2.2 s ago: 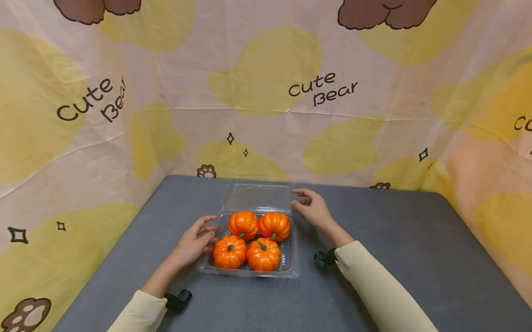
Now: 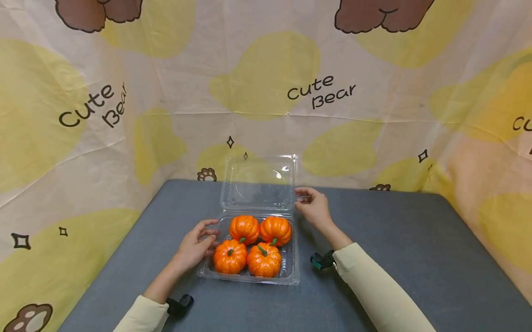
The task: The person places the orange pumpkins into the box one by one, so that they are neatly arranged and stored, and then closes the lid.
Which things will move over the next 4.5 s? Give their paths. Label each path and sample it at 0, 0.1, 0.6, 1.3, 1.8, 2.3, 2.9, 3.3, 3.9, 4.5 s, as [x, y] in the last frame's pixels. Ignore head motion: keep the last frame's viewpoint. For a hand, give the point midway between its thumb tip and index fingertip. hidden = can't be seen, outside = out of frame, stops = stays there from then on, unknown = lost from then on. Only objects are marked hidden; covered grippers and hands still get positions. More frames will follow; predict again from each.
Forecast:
clear plastic box with hinged lid: [254, 225] [254, 225] [255, 224] [256, 223] [255, 224] [254, 228] [252, 238] [253, 244] stops
left hand: [213, 229] [213, 229] [214, 229] [214, 230] [213, 228] [213, 228] [208, 226] [203, 230] [203, 243] [205, 256]
right hand: [293, 198] [293, 198] [294, 196] [295, 193] [295, 197] [297, 202] [300, 214] [297, 223] [295, 239] [295, 269]

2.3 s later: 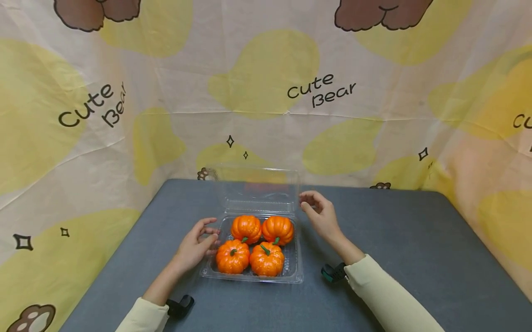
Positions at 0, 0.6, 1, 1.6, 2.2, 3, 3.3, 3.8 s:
clear plastic box with hinged lid: [255, 227] [253, 237] [254, 243] stops
left hand: [213, 228] [209, 225] [204, 229] [204, 242] [206, 255] stops
right hand: [297, 201] [300, 213] [298, 221] [296, 238] [297, 268] stops

